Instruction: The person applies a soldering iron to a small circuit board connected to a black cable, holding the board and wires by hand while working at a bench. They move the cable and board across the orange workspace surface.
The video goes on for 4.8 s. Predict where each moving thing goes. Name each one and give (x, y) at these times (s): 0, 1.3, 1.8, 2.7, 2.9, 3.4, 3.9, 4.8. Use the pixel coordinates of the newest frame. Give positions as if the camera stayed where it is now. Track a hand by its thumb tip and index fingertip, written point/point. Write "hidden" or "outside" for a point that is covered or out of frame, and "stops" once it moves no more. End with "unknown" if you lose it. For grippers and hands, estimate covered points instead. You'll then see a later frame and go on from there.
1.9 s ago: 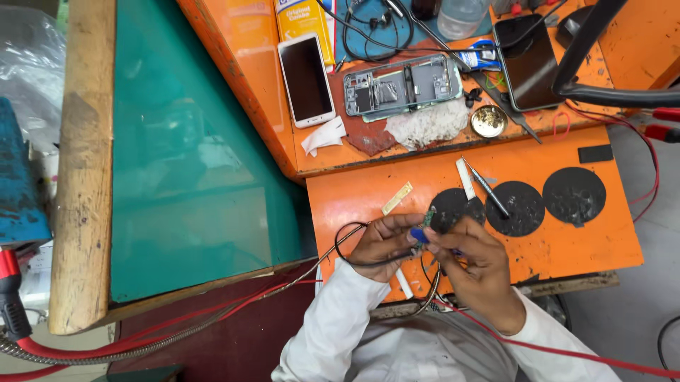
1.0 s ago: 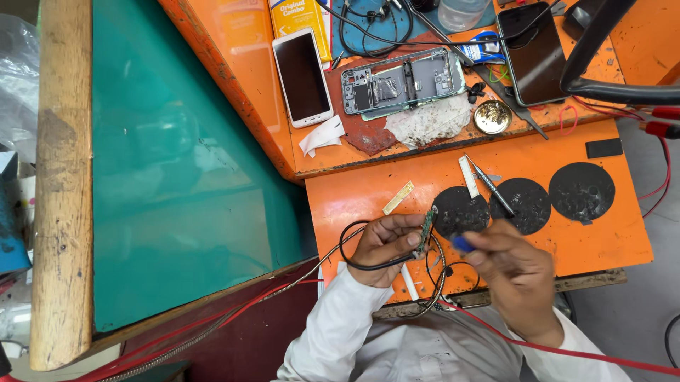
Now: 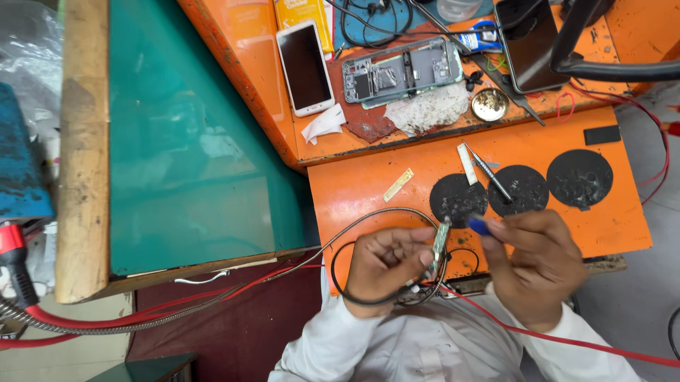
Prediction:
small green circuit board with black cable: (439, 248) (452, 259) (467, 300) (510, 373) (512, 374) (502, 363) (481, 303) (477, 307)
blue and pink toothbrush: (480, 227) (478, 272) (525, 298) (544, 308) (545, 308) (544, 302) (570, 315) (559, 314)
left hand: (427, 258)/(432, 237) (440, 278)/(438, 254) (442, 300)/(452, 284) (470, 361)/(469, 351) (471, 360)/(471, 351) (474, 347)/(472, 339) (462, 314)/(466, 296) (462, 320)/(458, 301)
right hand: (483, 239)/(491, 229) (481, 276)/(495, 259) (481, 291)/(488, 262) (552, 367)/(540, 351) (554, 372)/(542, 359) (547, 364)/(537, 343) (515, 300)/(525, 305) (514, 306)/(521, 316)

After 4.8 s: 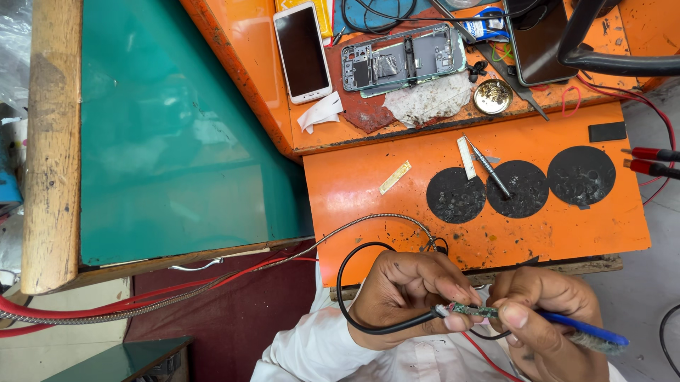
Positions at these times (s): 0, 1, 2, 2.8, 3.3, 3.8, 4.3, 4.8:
small green circuit board with black cable: (473, 310) (375, 260) (370, 264) (396, 252) (406, 242) (414, 249) (411, 231) (396, 233)
blue and pink toothbrush: (558, 319) (549, 163) (535, 169) stops
metal-sheathed charging cable with white plug: (321, 241) (321, 241) (321, 241) (310, 269) (319, 264) (325, 264) (324, 251) (314, 269)
left hand: (456, 323)/(452, 304) (358, 280)/(352, 270) (372, 283)/(367, 276) (387, 271)/(387, 248) (399, 263)/(395, 242) (404, 269)/(398, 252) (401, 251)/(394, 237) (389, 253)/(380, 240)
right hand: (511, 309)/(517, 319) (487, 165)/(496, 134) (430, 364)/(414, 349) (454, 367)/(444, 341) outside (456, 319)/(452, 273) (370, 367)/(370, 346) (431, 306)/(421, 269)

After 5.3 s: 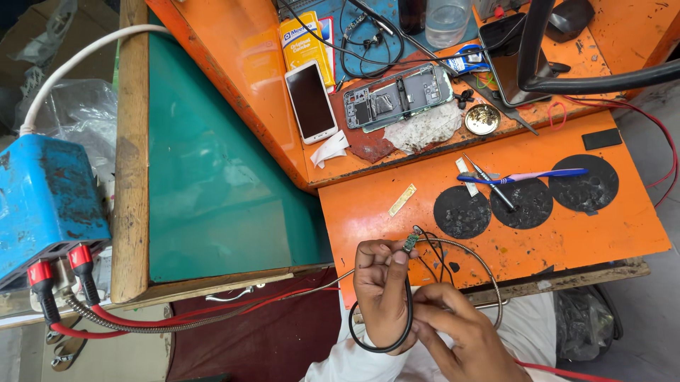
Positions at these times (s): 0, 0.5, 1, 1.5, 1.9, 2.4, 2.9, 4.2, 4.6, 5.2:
small green circuit board with black cable: (410, 243) (422, 241) (425, 245) (426, 249) (425, 250) (432, 259) (427, 260) (430, 259) (428, 263) (428, 245)
metal-sheathed charging cable with white plug: (342, 278) (345, 271) (345, 269) (345, 266) (345, 266) (342, 272) (340, 271) (337, 272) (337, 273) (328, 288)
left hand: (404, 257)/(391, 252) (411, 255)/(397, 247) (412, 258)/(397, 254) (412, 262)/(395, 257) (415, 264)/(399, 258) (417, 270)/(407, 260) (416, 271)/(408, 265) (398, 260)/(403, 244) (401, 262)/(403, 245) (419, 258)/(422, 250)
right hand: (415, 326)/(411, 316) (443, 270)/(438, 253) (445, 268)/(436, 252) (448, 275)/(439, 259) (443, 277)/(438, 259) (447, 285)/(439, 267) (443, 285)/(434, 268) (452, 279)/(444, 267) (450, 281)/(443, 270) (435, 310)/(454, 264)

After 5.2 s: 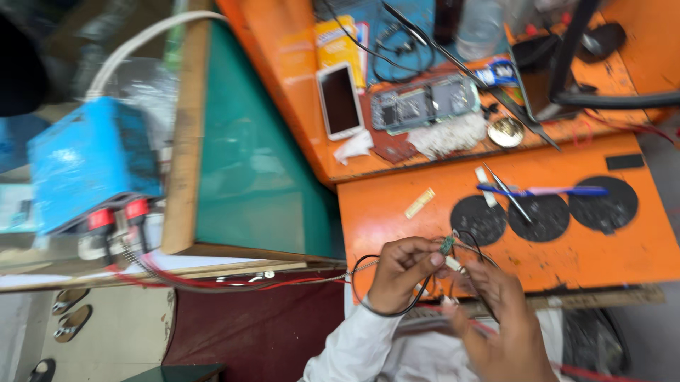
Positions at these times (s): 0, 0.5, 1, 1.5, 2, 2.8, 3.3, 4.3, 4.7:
small green circuit board with black cable: (446, 247) (433, 202) (439, 218) (446, 222) (443, 223) (443, 224) (443, 223) (459, 209) (472, 201)
left hand: (436, 258)/(440, 252) (423, 213)/(429, 213) (432, 215)/(436, 217) (427, 215)/(442, 220) (425, 216)/(438, 220) (425, 217)/(439, 221) (424, 216)/(437, 221) (415, 217)/(422, 202) (424, 299)/(430, 281)
right hand: (450, 308)/(472, 266) (566, 293)/(563, 273) (442, 243)/(449, 228) (454, 244)/(458, 230) (451, 245)/(455, 232) (449, 246)/(454, 234) (448, 245)/(453, 232) (466, 237)/(469, 226) (481, 228)/(484, 218)

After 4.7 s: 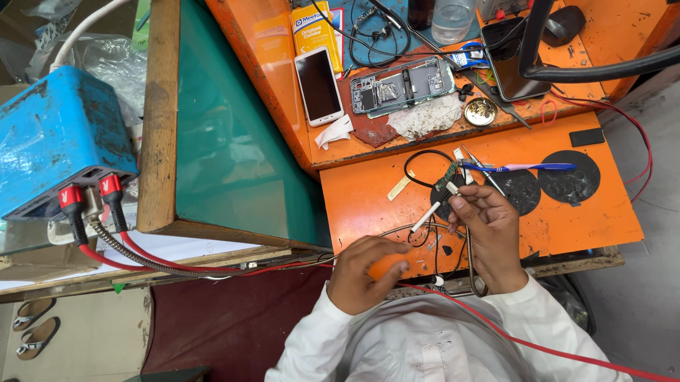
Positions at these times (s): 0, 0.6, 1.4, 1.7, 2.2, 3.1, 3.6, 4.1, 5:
small green circuit board with black cable: (447, 176) (442, 181) (407, 194) (402, 187) (401, 186) (402, 191) (402, 191) (404, 193) (431, 209)
metal-sheathed charging cable with white plug: (335, 258) (326, 251) (336, 243) (331, 259) (340, 246) (341, 246) (342, 244) (343, 245) (343, 237)
yellowish narrow plastic cover strip: (401, 186) (391, 184) (392, 183) (392, 183) (392, 183) (392, 183) (392, 183) (392, 183) (420, 209)
left hand: (408, 273)/(412, 254) (393, 190)/(385, 181) (407, 206)/(404, 201) (400, 200)/(401, 193) (397, 201)/(398, 190) (399, 205)/(400, 195) (399, 205)/(400, 195) (401, 206)/(403, 197) (413, 211)/(416, 206)
right hand: (458, 201)/(460, 192) (447, 213)/(448, 199) (543, 217)/(543, 176) (486, 230)/(497, 210) (464, 220)/(468, 212) (457, 219)/(461, 215) (456, 221)/(460, 215) (455, 220)/(459, 215) (466, 232)/(455, 203)

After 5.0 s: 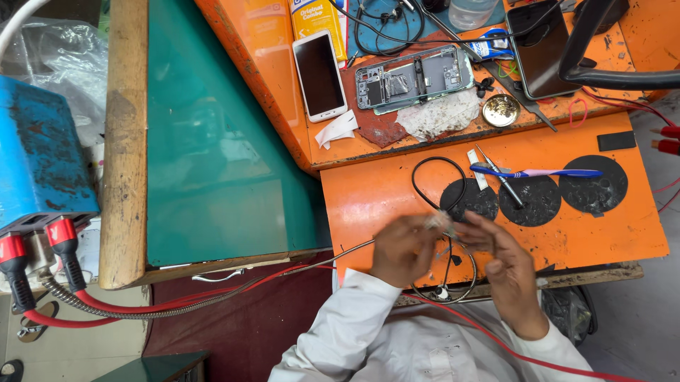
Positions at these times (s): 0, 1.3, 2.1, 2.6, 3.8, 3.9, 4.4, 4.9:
small green circuit board with black cable: (446, 225) (476, 232) (476, 233) (475, 232) (459, 211) (456, 213) (440, 212) (439, 248)
metal-sheathed charging cable with white plug: (347, 251) (352, 249) (352, 251) (352, 252) (343, 289) (342, 296) (343, 280) (347, 282)
yellowish narrow plastic cover strip: (433, 222) (447, 224) (447, 223) (447, 222) (384, 197) stops
left hand: (425, 226)/(430, 221) (443, 243)/(448, 235) (445, 242)/(448, 236) (447, 243)/(446, 235) (442, 227)/(449, 223) (433, 231)/(442, 226) (428, 230)/(438, 228) (439, 248)/(438, 229)
right hand: (486, 259)/(474, 220) (472, 239)/(467, 217) (473, 239)/(468, 218) (472, 239)/(465, 216) (452, 242)/(464, 225) (455, 242)/(458, 227) (495, 241)/(484, 218) (461, 243)/(462, 219)

